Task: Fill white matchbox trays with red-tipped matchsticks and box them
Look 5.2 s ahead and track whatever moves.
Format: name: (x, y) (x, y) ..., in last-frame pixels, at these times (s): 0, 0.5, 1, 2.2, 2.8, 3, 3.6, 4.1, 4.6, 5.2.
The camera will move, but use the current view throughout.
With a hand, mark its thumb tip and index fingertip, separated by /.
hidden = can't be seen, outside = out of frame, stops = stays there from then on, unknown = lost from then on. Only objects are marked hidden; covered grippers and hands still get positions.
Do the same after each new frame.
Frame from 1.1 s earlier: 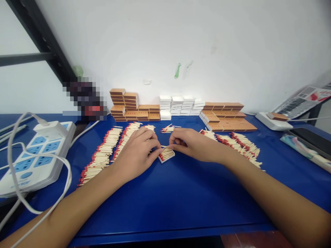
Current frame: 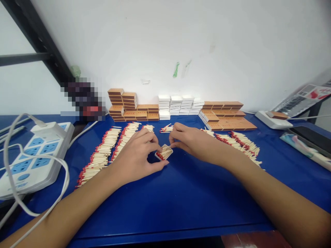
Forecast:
white matchbox tray: (164, 153) (165, 152) (164, 151) (164, 151) (165, 154) (165, 154) (161, 149) (162, 144) (162, 140) (157, 135)
brown matchbox sleeve: (153, 106) (153, 106) (153, 106) (153, 106) (149, 105) (150, 105) (180, 124) (184, 146) (178, 136) (168, 132)
left hand: (168, 161)/(162, 157) (164, 155)/(161, 156) (167, 153)/(164, 152) (166, 157)/(160, 150) (167, 161)/(160, 154) (167, 160)/(160, 153) (164, 154)/(159, 148) (164, 150)/(157, 142) (163, 149)/(157, 139) (163, 144)/(157, 132)
right hand: (173, 144)/(174, 147) (171, 145)/(171, 147) (169, 146)/(170, 148) (173, 135)/(176, 137) (153, 120)/(155, 110) (151, 118)/(153, 111) (178, 126)/(182, 125) (185, 150)/(185, 143) (178, 145)/(177, 133) (173, 143)/(171, 129)

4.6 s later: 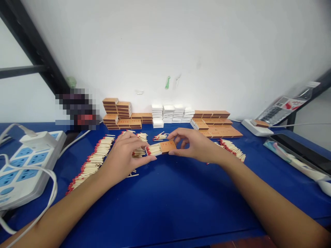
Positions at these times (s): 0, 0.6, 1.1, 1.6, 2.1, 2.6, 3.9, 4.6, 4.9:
brown matchbox sleeve: (168, 146) (158, 144) (152, 159) (198, 116) (216, 126) (213, 126) stops
white matchbox tray: (158, 121) (158, 121) (158, 121) (158, 121) (158, 121) (158, 121) (157, 122) (155, 158) (157, 160)
left hand: (156, 158)/(150, 149) (155, 154)/(150, 141) (164, 181)/(150, 152) (153, 154)/(153, 147) (154, 159)/(156, 154) (155, 159)/(156, 155) (153, 161)/(155, 163) (155, 164)/(153, 156) (156, 166)/(156, 159)
right hand: (170, 154)/(169, 142) (164, 152)/(163, 139) (160, 166)/(151, 150) (200, 122)/(200, 113) (220, 127)/(220, 122) (216, 129)/(216, 124) (161, 124)/(161, 126) (163, 141)/(162, 141) (165, 141)/(166, 143)

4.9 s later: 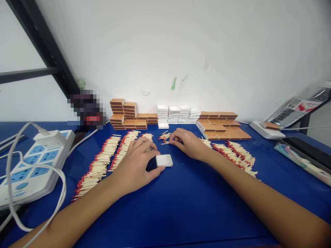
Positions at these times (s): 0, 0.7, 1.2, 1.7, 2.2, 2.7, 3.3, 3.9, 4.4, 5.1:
red-tipped matchstick: (165, 143) (168, 149) (167, 155) (167, 168) (166, 167) (166, 167) (167, 167) hidden hidden hidden
red-tipped matchstick: hidden hidden hidden (170, 144) (170, 143) (170, 144) (170, 145) (163, 156) (163, 162) hidden
left hand: (163, 167)/(162, 159) (166, 170)/(158, 157) (167, 172)/(161, 160) (168, 174)/(161, 162) (167, 172)/(161, 161) (166, 173)/(160, 162) (166, 172)/(161, 161) (163, 166)/(158, 155) stops
right hand: (171, 141)/(172, 144) (174, 146)/(176, 149) (169, 152)/(170, 154) (174, 141)/(173, 144) (174, 140)/(173, 143) (172, 143)/(174, 145) (172, 143)/(173, 145) (166, 155)/(167, 158) (171, 142)/(171, 143) (175, 143)/(178, 146)

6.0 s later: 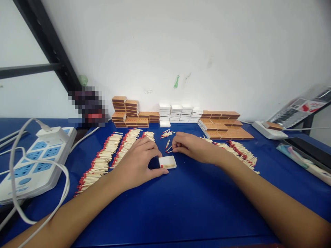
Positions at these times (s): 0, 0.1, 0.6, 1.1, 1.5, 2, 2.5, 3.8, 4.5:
red-tipped matchstick: (168, 144) (168, 144) (168, 144) (169, 146) (170, 147) (165, 153) (165, 157) hidden hidden
small bunch of matchsticks: hidden hidden hidden hidden hidden hidden hidden (172, 135) (165, 139)
left hand: (168, 172)/(163, 161) (168, 171)/(163, 161) (166, 166)/(160, 156) (166, 166)/(160, 156) (167, 168)/(161, 158) (166, 166)/(159, 155) (167, 168)/(161, 158) (169, 170)/(162, 161) (169, 171)/(162, 161)
right hand: (175, 148)/(176, 152) (174, 148)/(174, 151) (172, 147)/(173, 151) (169, 151)/(169, 155) (173, 145)/(172, 147) (169, 150)/(171, 153) (169, 153)/(171, 155) (178, 133)/(179, 136) (169, 139)/(166, 141)

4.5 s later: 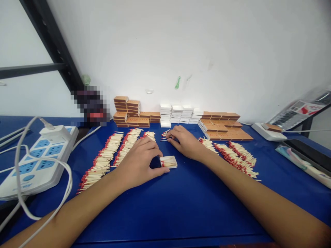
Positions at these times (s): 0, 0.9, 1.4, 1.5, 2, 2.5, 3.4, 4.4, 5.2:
white matchbox tray: (169, 163) (168, 162) (164, 156) stops
small bunch of matchsticks: (165, 139) (163, 144) (163, 154) (163, 156) (165, 155) hidden hidden hidden hidden
red-tipped matchstick: hidden hidden hidden hidden (171, 139) (170, 139) (164, 157) hidden hidden
left hand: (169, 170)/(162, 161) (169, 170)/(162, 160) (165, 163)/(158, 156) stops
right hand: (169, 139)/(166, 140) (163, 143)/(165, 146) (167, 150)/(167, 156) (166, 152)/(165, 157) (174, 159)/(177, 159) (170, 141)/(170, 139) (165, 154)/(165, 157) (170, 137)/(169, 137) (169, 139)/(172, 142)

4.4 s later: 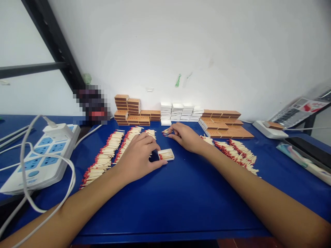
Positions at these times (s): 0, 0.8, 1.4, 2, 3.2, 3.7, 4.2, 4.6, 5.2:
red-tipped matchstick: hidden hidden hidden hidden (168, 132) (171, 139) (174, 144) stops
right hand: (170, 135)/(169, 135) (170, 137)/(173, 140) (170, 136)/(168, 135) (171, 134)/(170, 134) (169, 133)/(167, 132) (172, 139)/(175, 140) (180, 143)/(182, 143) (179, 147)/(182, 148) (181, 141)/(182, 141)

